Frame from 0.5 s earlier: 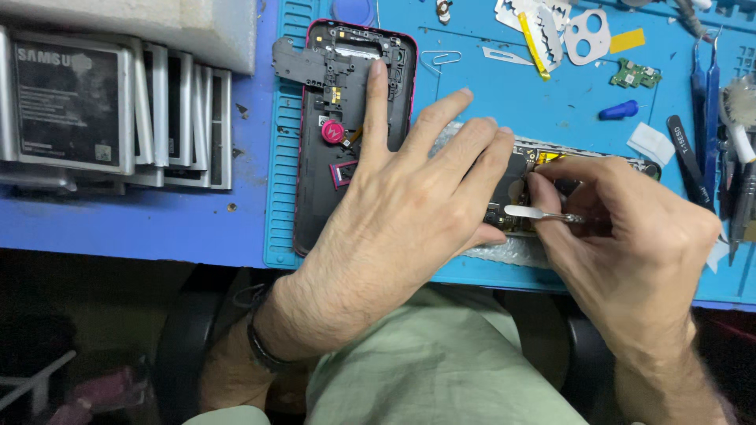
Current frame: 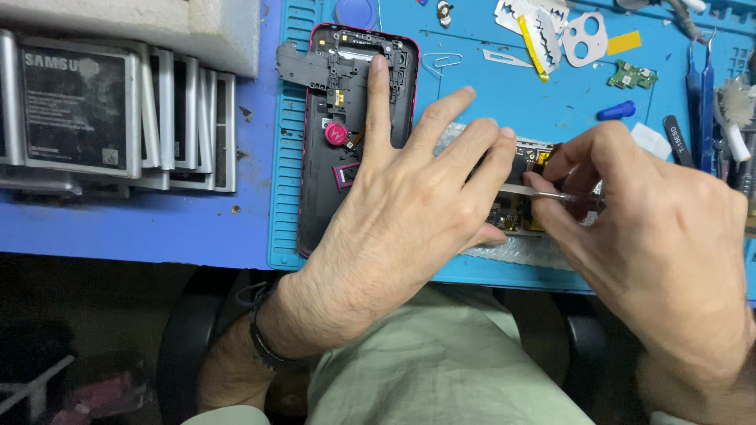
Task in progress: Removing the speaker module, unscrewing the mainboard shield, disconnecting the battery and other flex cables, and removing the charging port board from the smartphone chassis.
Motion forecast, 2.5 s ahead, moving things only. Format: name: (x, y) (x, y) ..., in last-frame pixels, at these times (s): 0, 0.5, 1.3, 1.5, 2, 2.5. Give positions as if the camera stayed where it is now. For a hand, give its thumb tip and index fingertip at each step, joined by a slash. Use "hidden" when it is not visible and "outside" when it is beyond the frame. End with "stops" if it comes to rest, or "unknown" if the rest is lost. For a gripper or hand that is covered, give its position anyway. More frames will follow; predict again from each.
thin metal pry tool: (541, 194) (540, 172) (642, 180) (600, 254) (578, 172) (511, 194)
left hand: (494, 242)/(500, 128) (491, 244)/(535, 73) (492, 248)/(541, 70) (494, 241)/(531, 86) (493, 238)/(533, 92) (506, 243)/(547, 67)
right hand: (537, 179)/(571, 169) (544, 174)/(574, 111) (596, 181)/(638, 178) (547, 236)/(570, 258) (536, 176)/(579, 188) (558, 181)/(552, 176)

